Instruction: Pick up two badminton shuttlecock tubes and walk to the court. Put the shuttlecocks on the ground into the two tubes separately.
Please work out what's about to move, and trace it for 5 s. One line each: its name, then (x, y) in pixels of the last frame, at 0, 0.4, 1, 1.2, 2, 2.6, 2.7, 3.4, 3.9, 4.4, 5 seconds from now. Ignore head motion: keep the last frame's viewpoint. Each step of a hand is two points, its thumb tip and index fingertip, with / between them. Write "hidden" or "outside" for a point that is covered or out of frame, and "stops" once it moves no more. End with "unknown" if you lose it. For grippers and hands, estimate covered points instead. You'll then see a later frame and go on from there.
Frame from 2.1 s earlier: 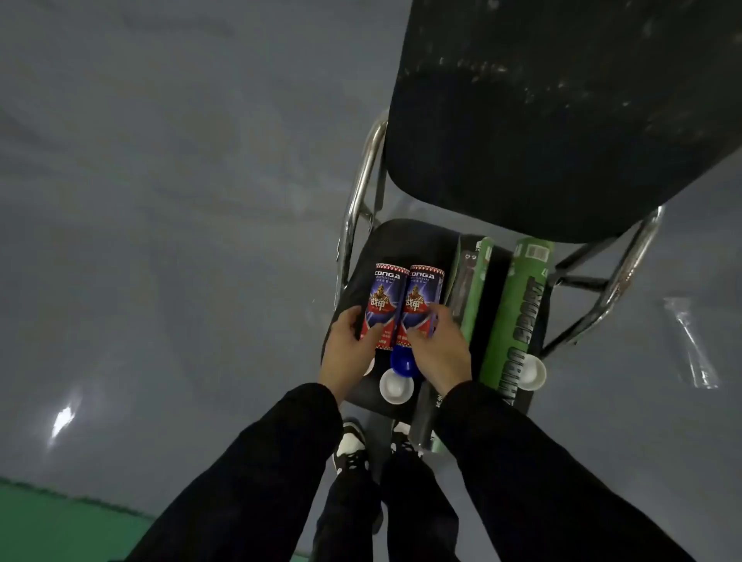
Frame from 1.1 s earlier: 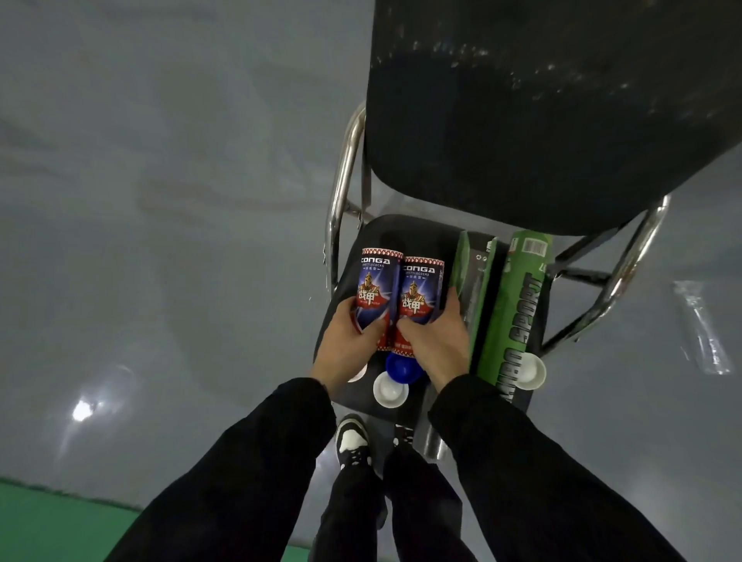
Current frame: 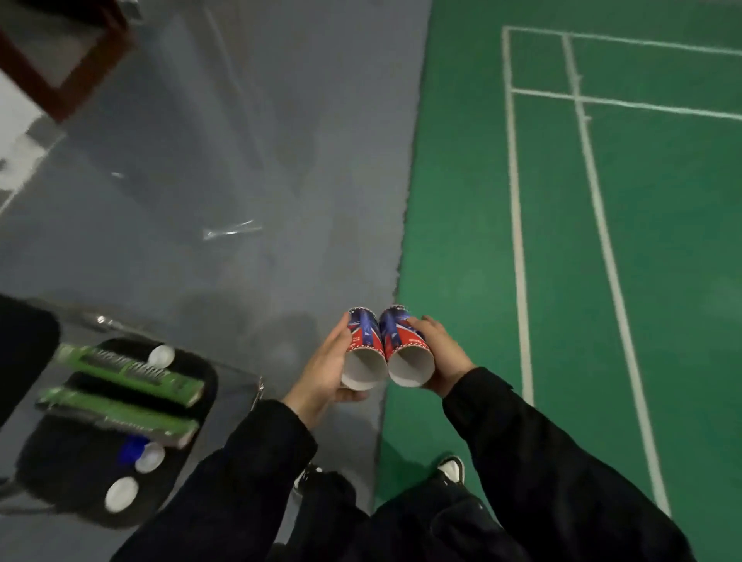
short red and blue shuttlecock tube: (364, 345) (597, 354) outside outside outside outside outside outside outside outside outside
short red and blue shuttlecock tube: (406, 345) (640, 362) outside outside outside outside outside outside outside outside outside
left hand: (354, 323)/(356, 311) (607, 338)/(583, 315) outside outside outside outside outside outside outside outside outside
right hand: (402, 317)/(412, 321) (673, 332)/(623, 353) outside outside outside outside outside outside outside outside outside

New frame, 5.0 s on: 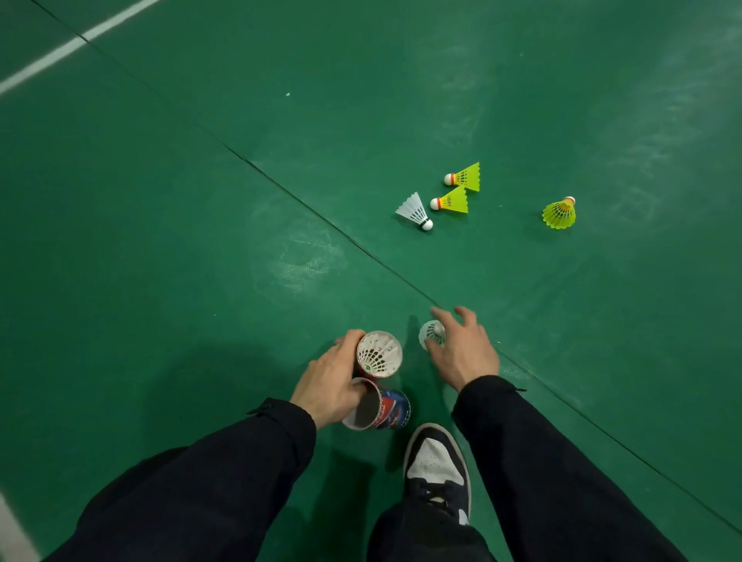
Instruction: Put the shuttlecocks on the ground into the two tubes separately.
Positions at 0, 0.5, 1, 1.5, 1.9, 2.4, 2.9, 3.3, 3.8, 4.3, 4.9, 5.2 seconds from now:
short red and blue shuttlecock tube: (378, 406) (377, 408) (376, 414) (388, 383) (389, 322) (369, 278) (366, 270) (378, 274) (376, 174) (406, 150) (431, 178) (438, 191)
short red and blue shuttlecock tube: (377, 356) (375, 366) (371, 361) (397, 321) (403, 252) (350, 244) (356, 240) (378, 240) (371, 146) (413, 126) (443, 157) (451, 171)
white plastic shuttlecock: (432, 335) (373, 343) (390, 342) (401, 312) (406, 244) (351, 247) (360, 244) hidden hidden hidden hidden hidden
white plastic shuttlecock: (414, 212) (414, 212) (414, 212) (414, 212) (414, 212) (414, 212) (397, 191) (379, 233) (371, 154) (413, 135) (445, 162) (455, 177)
yellow shuttlecock: (450, 202) (450, 202) (450, 202) (450, 202) (450, 202) (450, 202) (450, 202) (450, 202) (450, 202) (469, 165) (452, 179) (468, 197)
left hand: (361, 381)/(364, 338) (354, 383)/(364, 341) (363, 389)/(368, 345) (375, 343)/(380, 299) (376, 282)/(381, 225) (352, 269)/(335, 237) (353, 263)/(340, 226) (370, 260)/(367, 221) (368, 166)/(363, 127) (401, 144)/(406, 114) (450, 175)/(439, 151) (461, 186)/(457, 169)
right hand: (433, 339)/(437, 316) (377, 358)/(378, 328) (384, 364)/(397, 366) (388, 368)/(375, 338) (399, 321)/(382, 284) (402, 207)/(404, 193) (401, 194)/(400, 195) (386, 253)/(364, 248) (439, 151)/(435, 137) (470, 169)/(470, 165) (455, 181)/(449, 180) (470, 197)/(461, 197)

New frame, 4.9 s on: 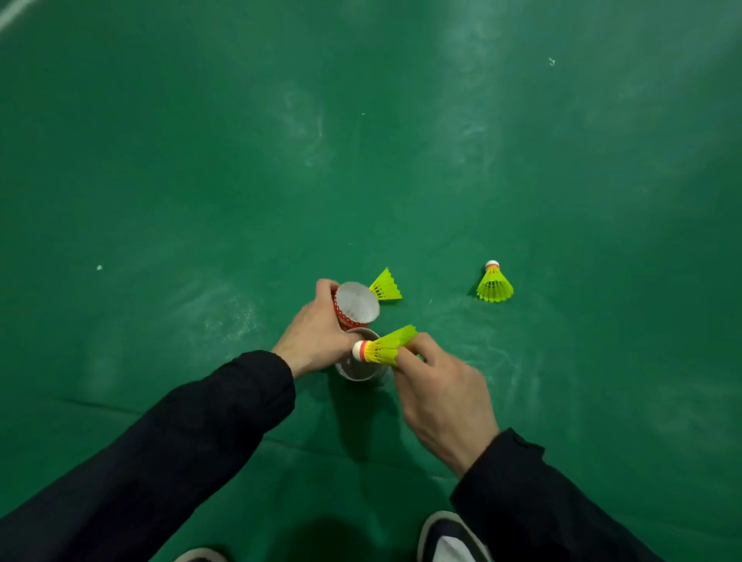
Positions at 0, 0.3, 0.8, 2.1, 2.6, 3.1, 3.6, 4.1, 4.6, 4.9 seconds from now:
short red and blue shuttlecock tube: (361, 359) (380, 378) (385, 398) (385, 398) (385, 398) (385, 398) (385, 398) (385, 398) (391, 396) (385, 389)
short red and blue shuttlecock tube: (355, 307) (375, 324) (378, 337) (346, 353) (347, 351) (322, 354) (323, 348) (336, 349) (339, 363) (338, 359)
white plastic shuttlecock: (357, 302) (379, 318) (390, 327) (346, 335) (347, 327) (322, 337) (325, 335) (337, 336) (341, 355) (341, 353)
yellow shuttlecock: (385, 346) (416, 359) (380, 393) (392, 390) hidden hidden hidden hidden hidden hidden
yellow shuttlecock: (494, 283) (494, 283) (494, 283) (455, 319) (384, 398) (388, 397) (388, 397) hidden hidden hidden
yellow shuttlecock: (384, 287) (384, 287) (384, 287) (384, 287) (384, 287) (384, 287) (419, 356) (393, 391) (396, 382) (392, 367)
left hand: (378, 337)/(344, 293) (402, 355)/(376, 307) (386, 354)/(375, 319) (362, 365)/(335, 325) (363, 358)/(332, 318) (341, 363)/(305, 327) (344, 363)/(307, 327) (358, 364)/(321, 328) (353, 388)/(327, 344) (345, 391)/(330, 341)
right hand: (398, 365)/(385, 357) (426, 378)/(408, 367) (399, 411)/(385, 394) (478, 317)/(465, 312) (387, 413)/(393, 399) (395, 281)/(405, 267) (422, 381)/(424, 381) (386, 432)/(392, 426) (377, 429)/(385, 412) (373, 405)/(390, 399)

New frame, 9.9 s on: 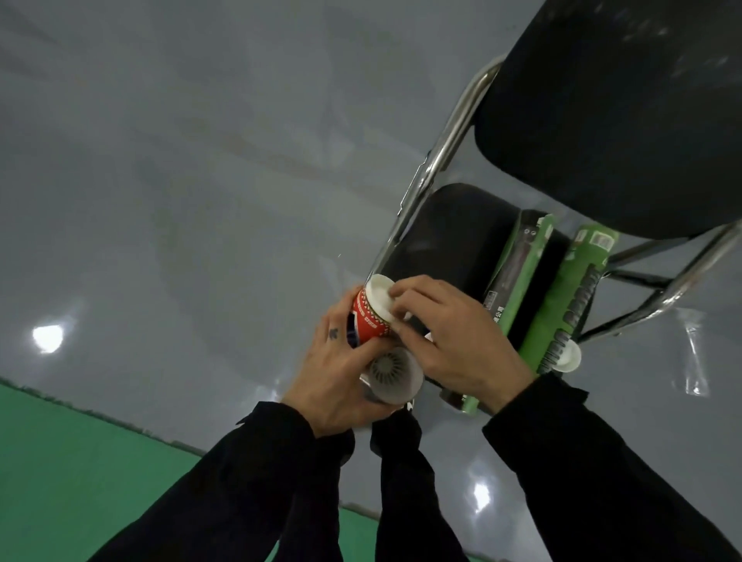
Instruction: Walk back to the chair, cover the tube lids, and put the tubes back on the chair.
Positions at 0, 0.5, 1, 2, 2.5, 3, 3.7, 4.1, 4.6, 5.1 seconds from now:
short red and blue shuttlecock tube: (370, 314) (382, 313) (381, 323) (370, 313) (393, 290) (409, 257) (397, 263) (393, 270) (403, 271) (433, 251)
short red and blue shuttlecock tube: (391, 373) (403, 375) (399, 382) (388, 365) (414, 340) (433, 300) (425, 301) (418, 305) (439, 308) (475, 265)
white tube lid: (383, 295) (398, 297) (396, 309) (380, 298) (404, 277) (418, 244) (403, 249) (400, 255) (410, 257) hidden
blue tube lid: (449, 325) (449, 325) (449, 325) (414, 338) (421, 338) (439, 295) (433, 293) (424, 295) (457, 306) (483, 297)
left hand: (407, 403)/(403, 332) (420, 405)/(417, 336) (418, 411)/(414, 343) (413, 390)/(401, 324) (424, 365)/(418, 311) (444, 321)/(430, 272) (439, 315)/(419, 273) (422, 316)/(409, 275) (438, 323)/(427, 281) (446, 284)/(448, 227)
right hand: (393, 321)/(395, 314) (408, 325)/(406, 322) (410, 324)/(392, 314) (422, 364)/(425, 356) (427, 365)/(420, 346) (445, 322)/(446, 319) (429, 317)/(434, 296) (411, 297)/(415, 267) (432, 309)/(440, 273) (461, 274)/(494, 277)

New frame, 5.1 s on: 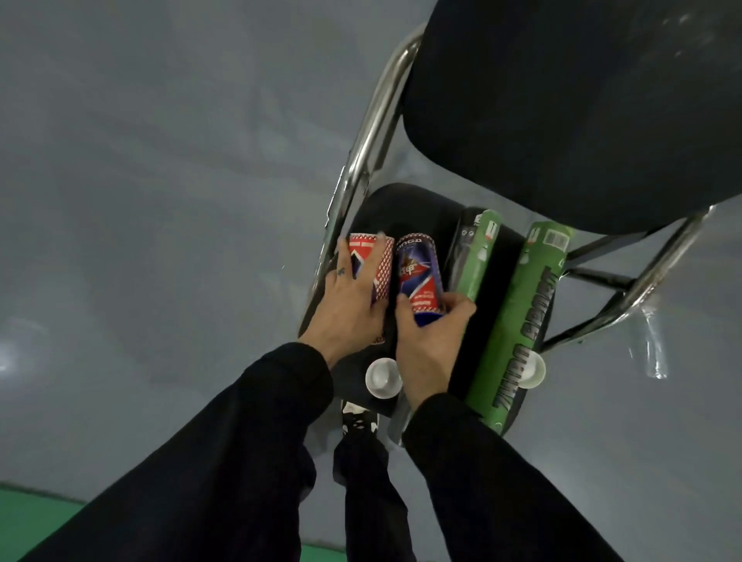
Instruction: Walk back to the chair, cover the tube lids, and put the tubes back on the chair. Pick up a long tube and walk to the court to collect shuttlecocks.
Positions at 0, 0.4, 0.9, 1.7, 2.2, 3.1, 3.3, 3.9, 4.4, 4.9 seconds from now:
short red and blue shuttlecock tube: (369, 267) (392, 255) (409, 266) (409, 266) (409, 266) hidden hidden hidden hidden hidden
short red and blue shuttlecock tube: (420, 278) (423, 283) (449, 295) (449, 295) (449, 295) hidden hidden hidden hidden hidden
blue tube lid: (429, 320) hidden hidden (437, 351) (437, 351) hidden hidden hidden hidden hidden
long green and black tube: (453, 313) (453, 313) (473, 317) (292, 430) hidden hidden hidden hidden outside outside
left hand: (387, 305)/(382, 238) (402, 285)/(388, 251) (403, 334)/(390, 280) (153, 496)/(188, 384) unknown
right hand: (401, 295)/(440, 295) (400, 315)/(417, 296) (433, 367)/(468, 323) outside/(347, 478) unknown

